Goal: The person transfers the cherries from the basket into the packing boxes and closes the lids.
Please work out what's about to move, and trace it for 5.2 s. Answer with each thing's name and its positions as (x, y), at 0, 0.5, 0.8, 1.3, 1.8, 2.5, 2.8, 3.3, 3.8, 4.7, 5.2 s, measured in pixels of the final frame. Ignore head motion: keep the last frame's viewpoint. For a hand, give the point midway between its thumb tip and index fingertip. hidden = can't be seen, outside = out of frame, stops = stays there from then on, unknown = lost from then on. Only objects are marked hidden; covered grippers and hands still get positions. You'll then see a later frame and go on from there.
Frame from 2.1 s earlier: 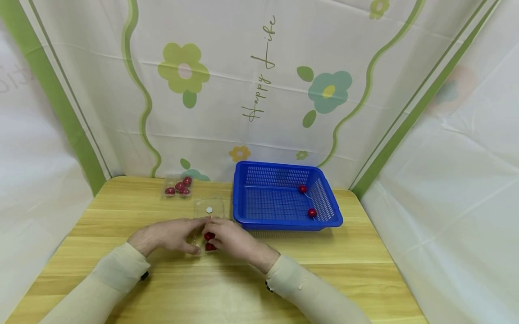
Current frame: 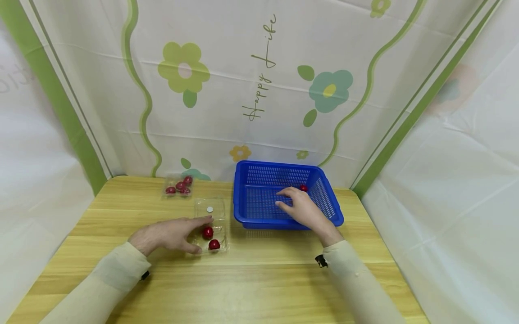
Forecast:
red cherry: hidden hidden hidden hidden (306, 211) (291, 210) (284, 207) (273, 204) (259, 202) (236, 205) (225, 211)
right hand: (276, 200) (295, 206) (301, 210) (306, 215) (305, 219) (288, 214) (280, 211) (269, 208) (255, 205) (231, 209) (219, 216)

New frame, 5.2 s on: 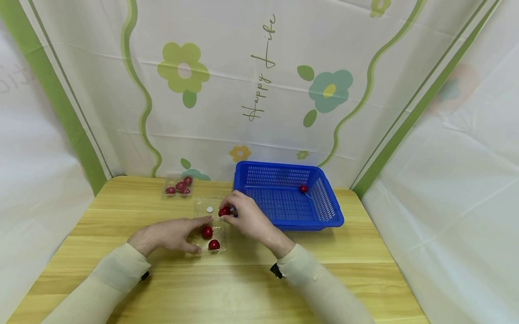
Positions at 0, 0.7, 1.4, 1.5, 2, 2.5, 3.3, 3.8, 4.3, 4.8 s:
red cherry: (225, 212) (213, 228) (216, 230) stops
right hand: (219, 216) (208, 230) (207, 235) (208, 233) (215, 219) (234, 204) (266, 193) (281, 188) (291, 186) (296, 189)

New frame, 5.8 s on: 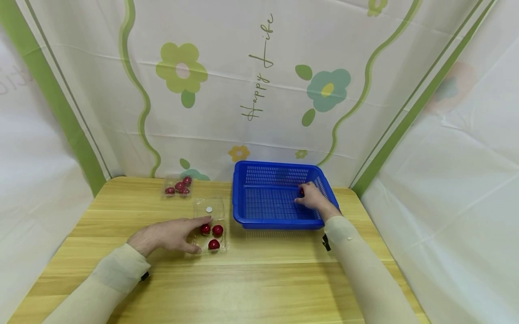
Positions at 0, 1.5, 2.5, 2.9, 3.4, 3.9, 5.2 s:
red cherry: (301, 191) (283, 193) (256, 196) (245, 200) (231, 211) (216, 224) (194, 245)
right hand: (298, 194) (279, 199) (252, 200) (240, 204) (226, 215) (210, 229) (216, 249)

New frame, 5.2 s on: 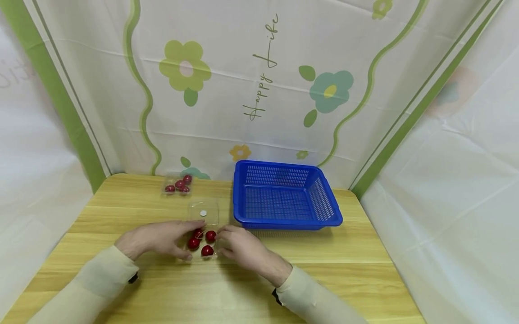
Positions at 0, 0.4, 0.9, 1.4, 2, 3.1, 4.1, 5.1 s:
left hand: (197, 243) (200, 239) (203, 209) (206, 204) (206, 198) (211, 231) (212, 249) (210, 251)
right hand: (216, 248) (215, 253) (216, 254) (217, 255) (216, 255) (223, 247) (222, 242) (220, 238)

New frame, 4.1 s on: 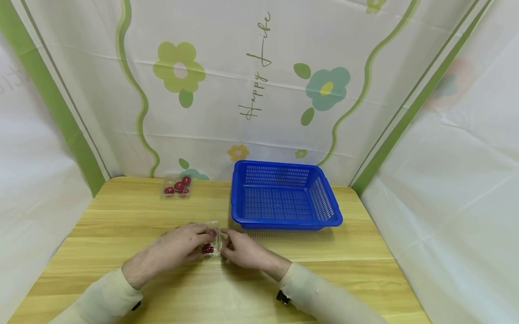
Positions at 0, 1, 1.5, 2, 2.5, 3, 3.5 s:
clear plastic clamshell box: (205, 240) (206, 239) (207, 237) (207, 236) (206, 235) (199, 231) (186, 218)
red cherry: hidden hidden (203, 230) (204, 229) (202, 228) (195, 225) (180, 215)
red cherry: (212, 234) (212, 234) (215, 231) (217, 231) (214, 228) (208, 224) (193, 212)
red cherry: hidden hidden (197, 240) (197, 237) (197, 238) (189, 235) (176, 224)
left hand: (208, 250) (207, 252) (189, 241) (189, 233) (189, 234) (182, 229) (168, 218)

